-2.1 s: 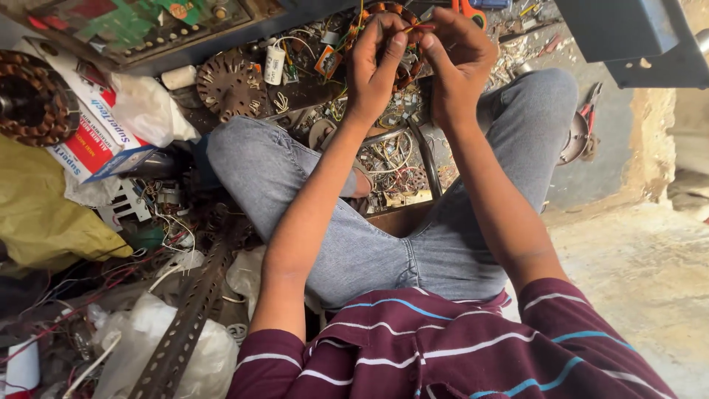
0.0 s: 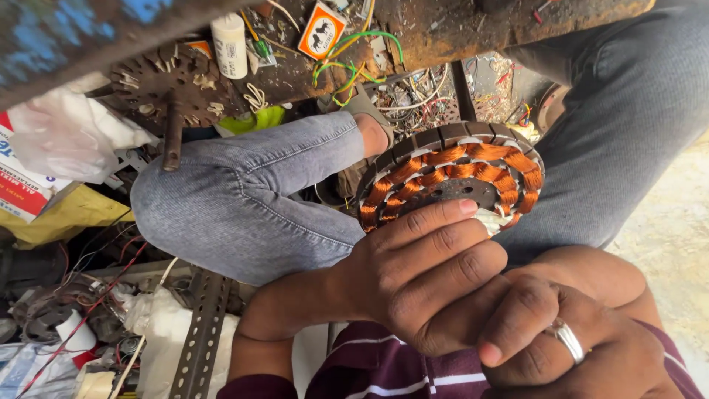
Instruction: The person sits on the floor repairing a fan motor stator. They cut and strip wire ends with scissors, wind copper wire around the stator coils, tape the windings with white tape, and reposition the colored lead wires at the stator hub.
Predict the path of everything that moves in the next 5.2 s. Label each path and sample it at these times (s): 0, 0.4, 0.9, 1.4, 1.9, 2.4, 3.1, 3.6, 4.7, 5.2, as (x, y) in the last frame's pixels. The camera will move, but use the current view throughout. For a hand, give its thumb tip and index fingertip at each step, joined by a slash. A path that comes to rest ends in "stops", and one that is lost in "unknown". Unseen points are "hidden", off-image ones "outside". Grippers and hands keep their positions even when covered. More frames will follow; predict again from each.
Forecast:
copper-wound fan stator with lead wires: (452, 197) (448, 204) (448, 219) (457, 218) (449, 221) (455, 209) (497, 194) (486, 199) (446, 222) (451, 233)
left hand: (487, 291)/(481, 280) (488, 299)/(488, 282) (478, 313)/(481, 303) (485, 314)/(485, 303) (479, 322)/(472, 310) (478, 323)/(467, 316) (483, 319)/(477, 306) (485, 319)/(479, 302) (476, 335)/(469, 328) (486, 353)/(467, 337)
right hand: (539, 395)/(542, 397) (527, 362)/(542, 360) outside/(596, 394) outside outside/(589, 347) outside/(593, 358) (664, 361)/(638, 372) (611, 329)/(600, 348) (634, 344)/(597, 339) outside

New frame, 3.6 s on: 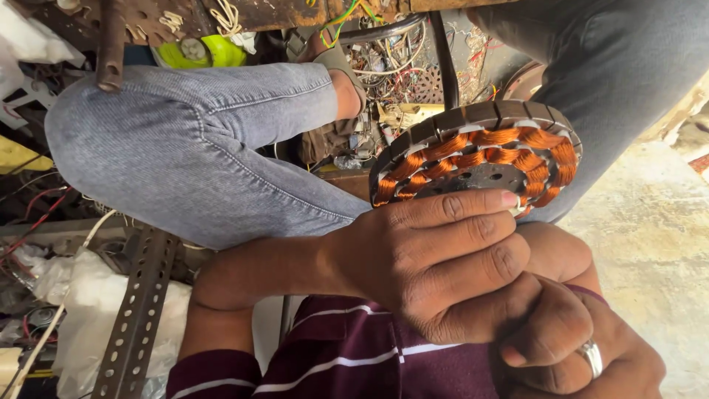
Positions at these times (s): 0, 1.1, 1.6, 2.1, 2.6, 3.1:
copper-wound fan stator with lead wires: (476, 175) (461, 191) (462, 203) (461, 192) (455, 217) (404, 235)
left hand: (518, 288)/(504, 272) (511, 304)/(497, 299) (520, 323)/(495, 307) (471, 268)/(474, 252) (496, 230)/(482, 194) (444, 244)/(431, 206)
right hand: (564, 303)/(554, 319) (633, 312)/(587, 309) (583, 389)/outside (507, 321)/(513, 311) (661, 330)/outside (483, 222)/(480, 195)

